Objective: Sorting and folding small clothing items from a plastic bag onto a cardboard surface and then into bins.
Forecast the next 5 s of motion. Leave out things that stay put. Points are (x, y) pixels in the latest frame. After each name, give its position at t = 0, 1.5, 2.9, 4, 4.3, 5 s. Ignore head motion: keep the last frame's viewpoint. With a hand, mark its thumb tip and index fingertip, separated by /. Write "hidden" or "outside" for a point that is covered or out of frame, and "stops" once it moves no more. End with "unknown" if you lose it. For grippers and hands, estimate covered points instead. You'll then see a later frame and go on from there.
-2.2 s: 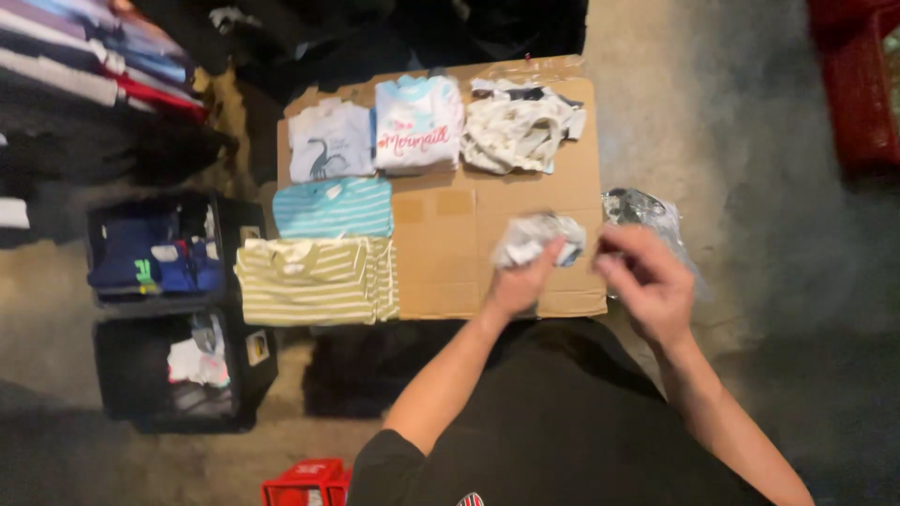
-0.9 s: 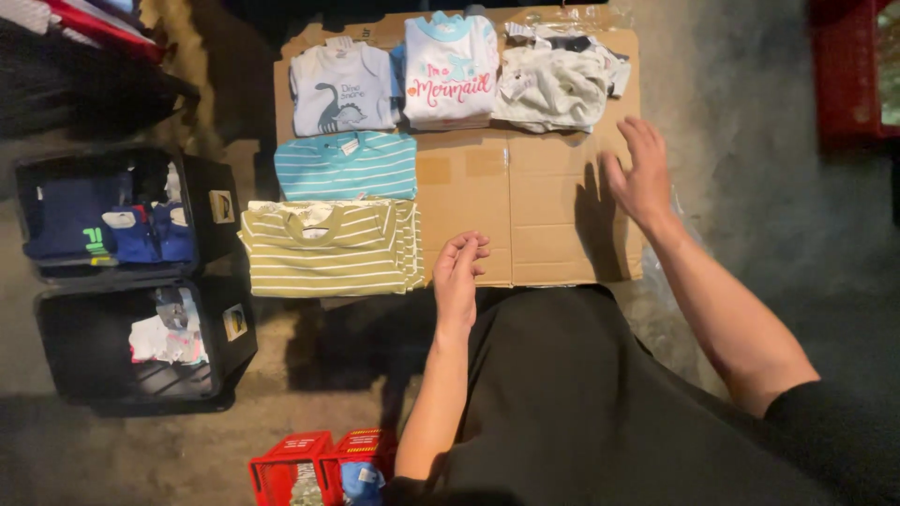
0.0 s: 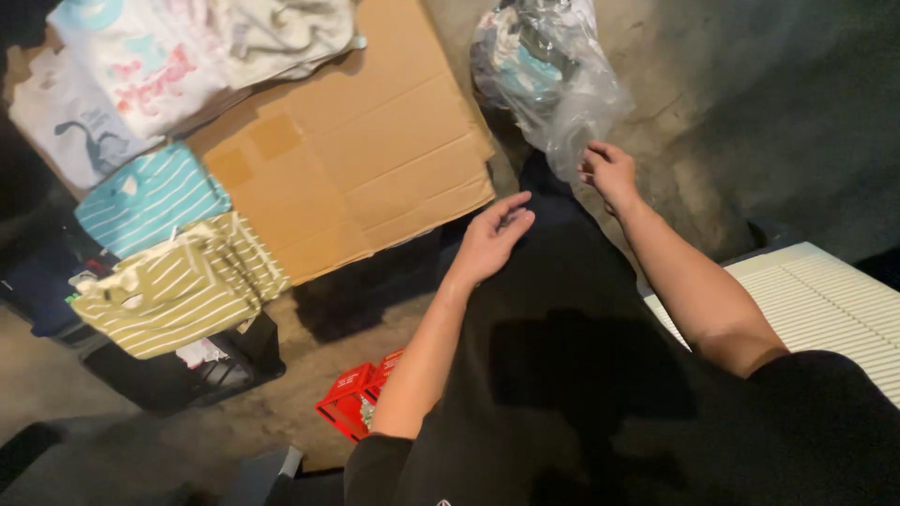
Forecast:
gray-blue shirt with yellow print: hidden hidden (563, 148) (320, 223) (319, 232) (313, 297)
clear plastic bag of clothes: (551, 82) (555, 77) (560, 19) (338, 343) stops
left hand: (529, 217)/(527, 197) (546, 175)/(536, 144) (576, 172)/(548, 130) (293, 273)/(281, 278) (236, 303)/(225, 291) (276, 365)/(261, 368)
right hand: (586, 150)/(590, 144) (521, 113)/(523, 82) (569, 110)/(573, 127) (391, 177)/(387, 172) (363, 127)/(370, 125) (384, 286)/(366, 264)

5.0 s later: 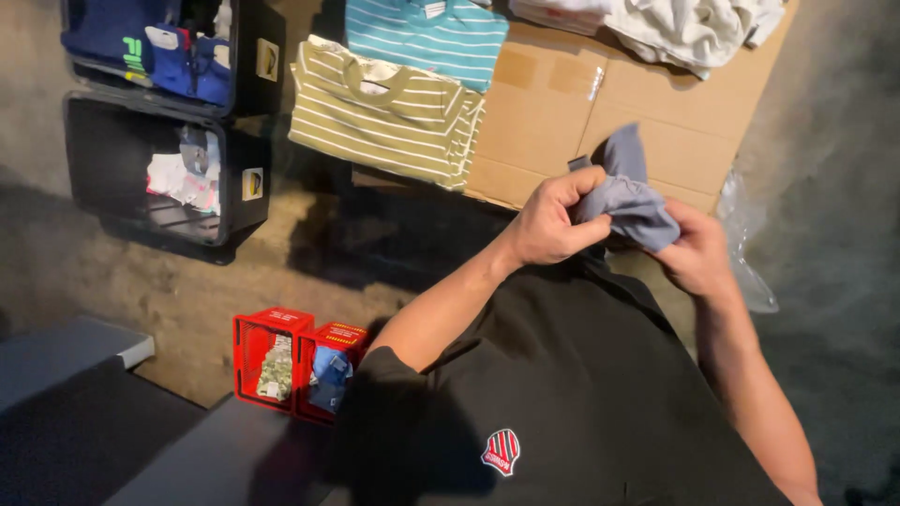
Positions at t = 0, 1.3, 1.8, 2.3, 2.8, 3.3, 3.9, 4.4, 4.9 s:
gray-blue shirt with yellow print: (626, 200) (661, 249) (708, 111) (635, 146) (633, 137) (631, 155) (624, 168) (610, 170) (596, 165)
left hand: (604, 222)/(606, 213) (559, 228)/(549, 203) (530, 109)/(570, 97) (507, 200)/(518, 191) (525, 156)/(512, 156) (527, 143)/(524, 119) (518, 120)/(528, 117) (540, 152)/(544, 112) (604, 196)/(616, 160)
right hand: (641, 241)/(639, 213) (769, 297)/(765, 280) (868, 201)/(864, 163) (712, 236)/(697, 217) (708, 196)/(718, 199) (738, 180)/(755, 160) (742, 160)/(738, 152) (708, 169)/(719, 163) (679, 183)/(700, 180)

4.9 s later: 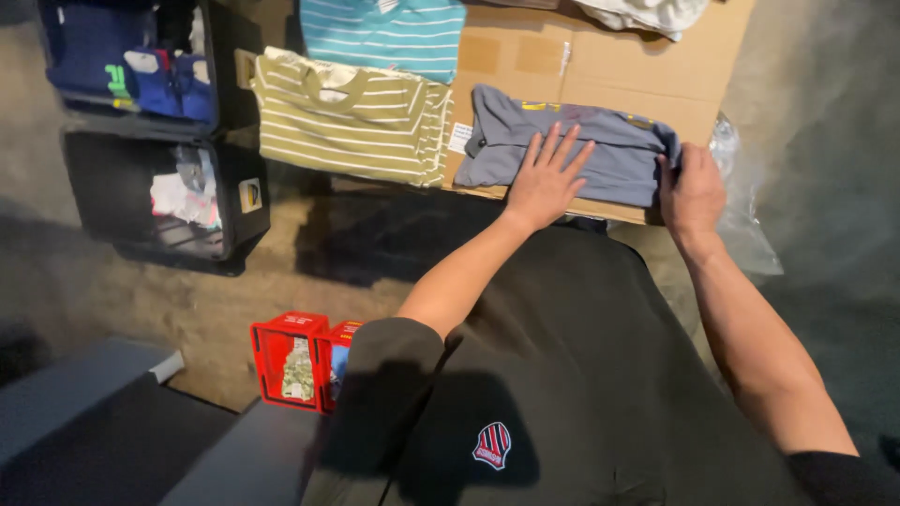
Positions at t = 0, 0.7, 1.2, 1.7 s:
gray-blue shirt with yellow print: (574, 148) (515, 135) (512, 133) (503, 125)
left hand: (585, 178)/(593, 141) (483, 130)/(482, 128) (488, 176)/(453, 140) (488, 173)/(464, 128)
right hand: (659, 157)/(680, 152) (532, 137)/(531, 126) (496, 193)/(493, 135) (529, 157)/(521, 144)

